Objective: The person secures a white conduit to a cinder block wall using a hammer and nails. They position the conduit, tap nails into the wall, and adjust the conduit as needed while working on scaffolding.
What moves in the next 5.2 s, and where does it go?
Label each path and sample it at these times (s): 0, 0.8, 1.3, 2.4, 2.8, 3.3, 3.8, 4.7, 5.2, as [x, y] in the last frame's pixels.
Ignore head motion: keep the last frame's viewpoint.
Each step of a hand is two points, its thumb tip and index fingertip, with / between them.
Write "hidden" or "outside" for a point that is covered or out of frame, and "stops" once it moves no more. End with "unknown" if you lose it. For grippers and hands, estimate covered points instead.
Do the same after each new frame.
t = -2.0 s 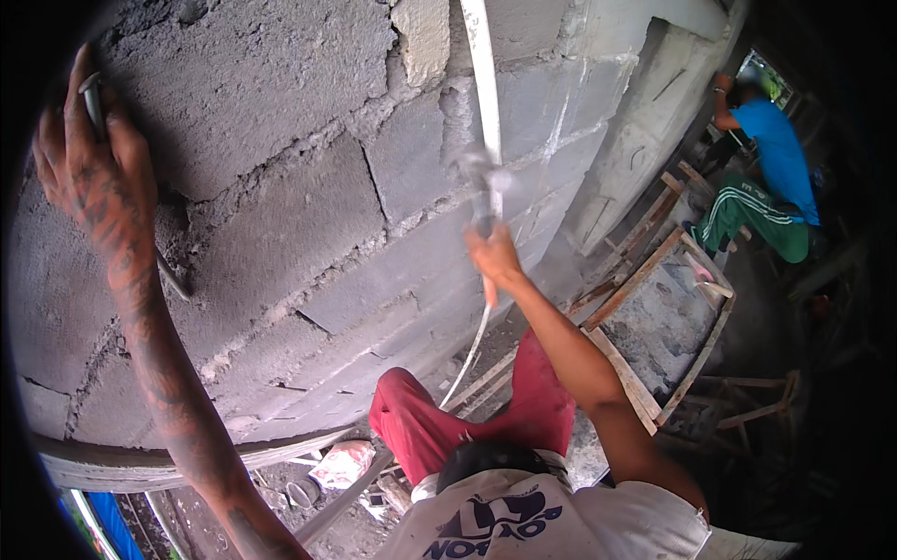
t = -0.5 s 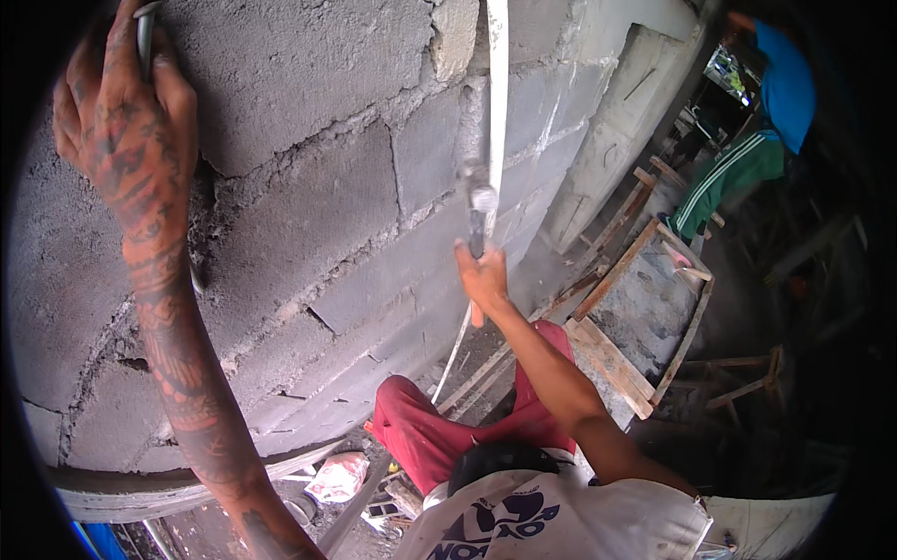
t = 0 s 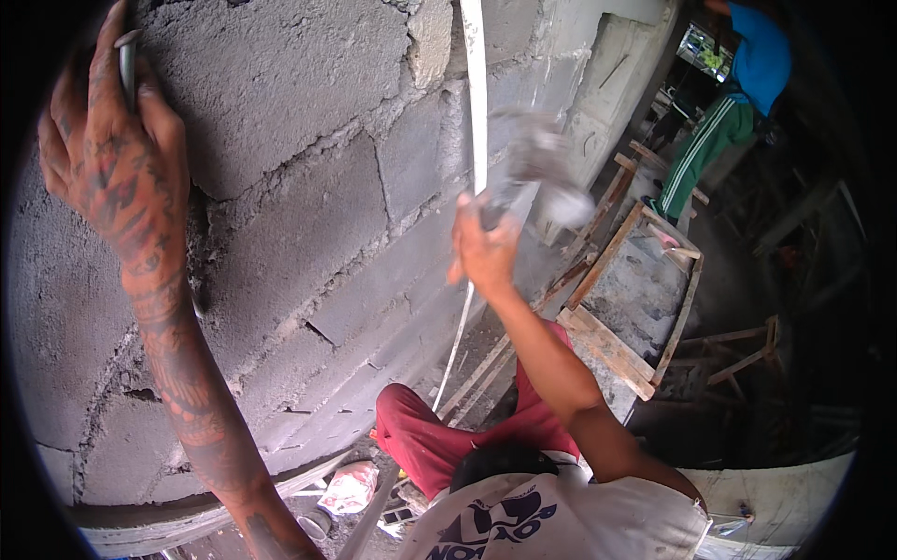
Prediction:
claw hammer with orange handle: [499, 206] [488, 206] [504, 218] [473, 261] [456, 226] [471, 231] [471, 233] [461, 223] [471, 162]
right hand: [459, 215]/[458, 235] [463, 212]/[464, 238] [466, 224]/[463, 243] [446, 249]/[458, 268] [445, 223]/[452, 243] [450, 230]/[461, 243] [451, 233]/[460, 243] [442, 223]/[452, 235] [450, 166]/[456, 183]

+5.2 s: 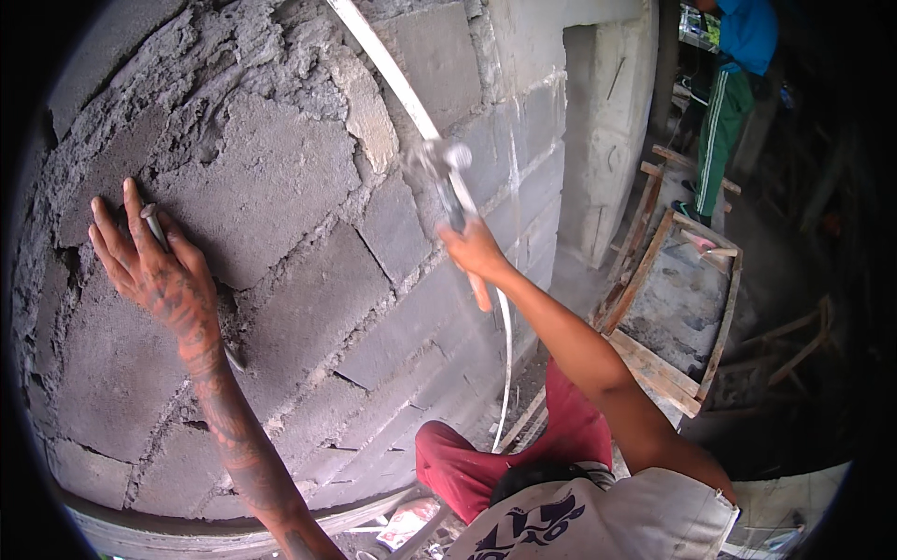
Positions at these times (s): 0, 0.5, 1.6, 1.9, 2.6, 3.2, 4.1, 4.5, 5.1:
claw hammer with orange handle: [457, 218] [472, 210] [482, 175] [477, 179] [480, 196] [521, 278] [471, 267] [476, 260] [490, 272]
long nail-like steel chisel: [191, 294] hidden [189, 290] [189, 290] [190, 290] [190, 297] [192, 299] [288, 211] [271, 93]
long white conduit: [462, 196] [462, 196] [462, 196] [462, 196] [462, 196] [461, 212] [418, 227] [423, 213] [459, 214]
right hand: [437, 226]/[448, 239] [454, 217]/[465, 226] [474, 199]/[479, 195] [474, 197]/[477, 197] [467, 208]/[466, 203] [489, 279]/[481, 267] [452, 264]/[449, 267] [459, 254]/[459, 259] [468, 264]/[471, 278]

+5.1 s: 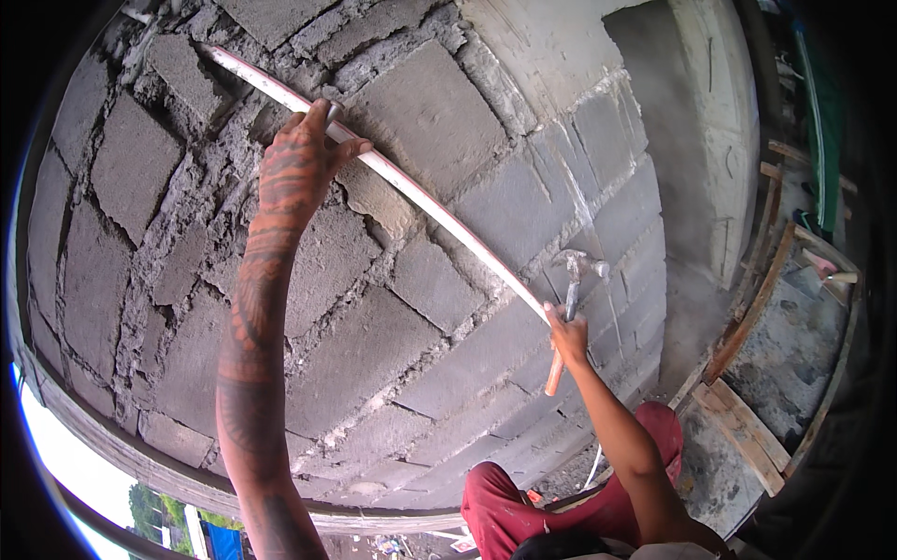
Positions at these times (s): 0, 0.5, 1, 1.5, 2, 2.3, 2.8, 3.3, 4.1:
claw hammer with orange handle: [569, 314] [556, 328] [558, 326] [557, 324] [603, 380] [632, 398] [603, 372] [589, 433] [525, 333]
long nail-like steel chisel: [283, 189] [308, 175] [304, 177] [348, 268] [435, 279] [432, 296] [232, 352] [245, 346] [260, 351]
long white conduit: [498, 267] [485, 264] [485, 262] [488, 265] [490, 260] [496, 283] [461, 260] stops
left hand: [363, 149]/[329, 109] [382, 136]/[357, 109] [375, 178]/[353, 118] [401, 204]/[402, 174] [449, 232]/[450, 201] [441, 242]/[445, 208] [208, 292]/[191, 263] [201, 298]/[197, 267] [221, 316]/[211, 280]
right hand: [545, 305]/[550, 319] [533, 322]/[536, 324] [530, 325]/[534, 329] [535, 316]/[536, 320] [595, 374]/[596, 362] [623, 395]/[622, 386] [592, 387]/[597, 395] [574, 446]/[581, 448] [469, 349]/[476, 329]

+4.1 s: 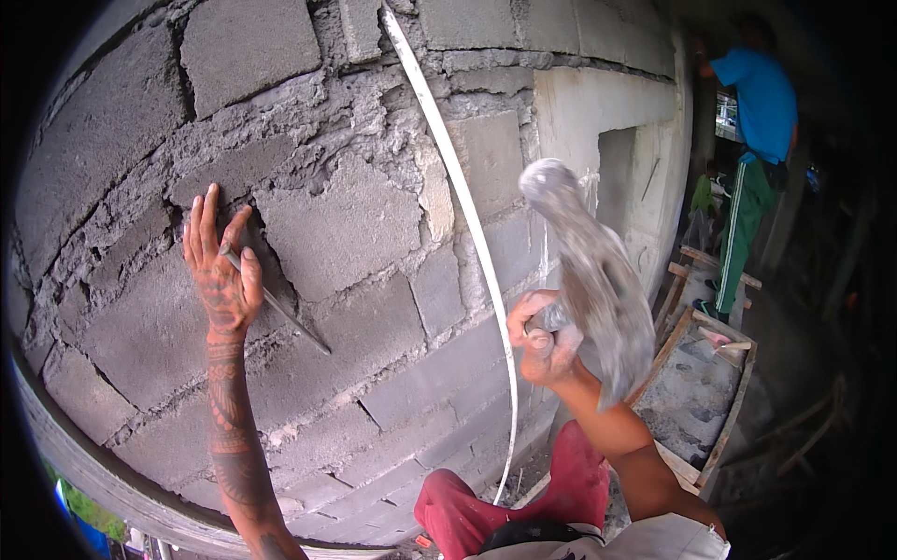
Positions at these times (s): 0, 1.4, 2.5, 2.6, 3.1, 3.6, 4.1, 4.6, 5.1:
claw hammer with orange handle: [561, 311] [486, 260] [528, 313] [530, 332] [502, 312] [484, 298] [484, 297] [515, 308] [486, 310]
long white conduit: [485, 259] [485, 259] [485, 259] [485, 259] [485, 259] [485, 259] [485, 259] [482, 268] [451, 262]
left hand: [251, 246]/[245, 207] [249, 246]/[248, 205] [248, 249]/[248, 204] [248, 248]/[248, 204] [248, 248]/[247, 204] [248, 247]/[245, 202] [247, 249]/[242, 202] [246, 253]/[236, 205] [242, 255]/[225, 209]
right hand: [525, 318]/[512, 314] [483, 275]/[488, 279] [501, 314]/[497, 313] [492, 307]/[488, 309] [476, 316]/[485, 314] [484, 308]/[487, 316] [475, 305]/[481, 310] [498, 306]/[502, 304] [473, 314]/[479, 316]

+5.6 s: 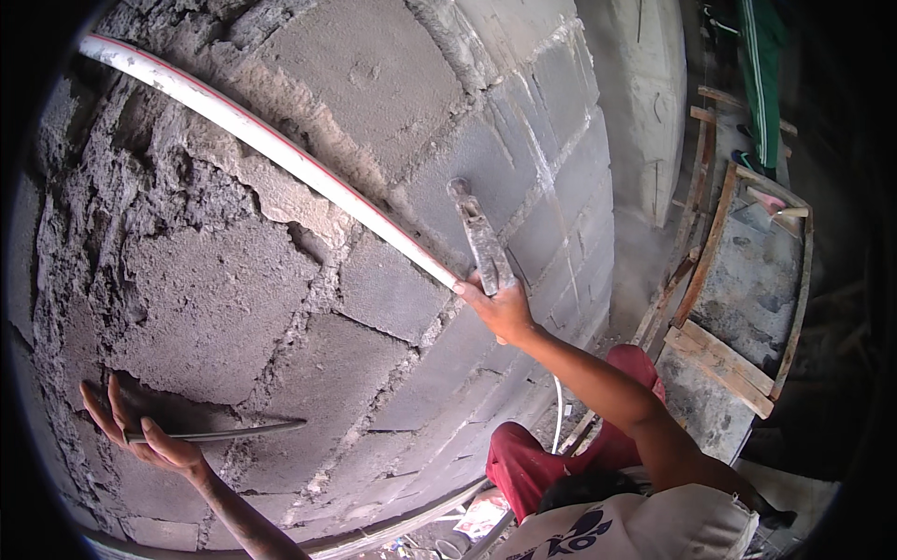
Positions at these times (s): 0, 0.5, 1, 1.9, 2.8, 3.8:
claw hammer with orange handle: [489, 273] [482, 266] [480, 266] [483, 263] [432, 267] [419, 251]
long nail-like steel chisel: [214, 435] [187, 437] [141, 273] [277, 315] [260, 434] [231, 424]
long white conduit: [406, 245] [408, 236] [409, 235] [387, 218] [395, 263] [395, 263]
left hand: [140, 423]/[104, 371] [122, 380]/[106, 335] [263, 154]/[195, 162] [308, 200]/[289, 140] [208, 362]/[157, 308] [191, 379]/[155, 331]
right hand: [456, 289]/[470, 285] [459, 275]/[471, 264] [458, 275]/[468, 271] [462, 273]/[470, 262] [452, 341]/[432, 304] [325, 318]/[353, 262]

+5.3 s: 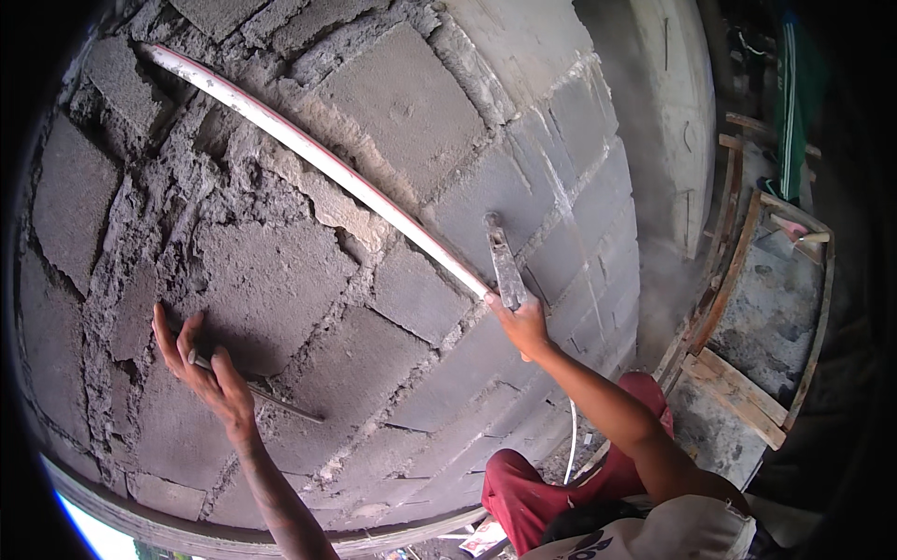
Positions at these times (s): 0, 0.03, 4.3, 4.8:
claw hammer with orange handle: [512, 291] [512, 292] [677, 453] [668, 465]
long nail-like steel chisel: [256, 391] [255, 390] [638, 440] [614, 466]
long white conduit: [446, 258] [446, 258] [562, 298] [562, 298]
left hand: [210, 348]/[194, 315] [208, 347]/[194, 314] [433, 350]/[424, 328] [444, 417]/[437, 402]
right hand: [489, 298]/[499, 296] [488, 298]/[499, 296] [672, 448]/[656, 435] [665, 452]/[649, 446]

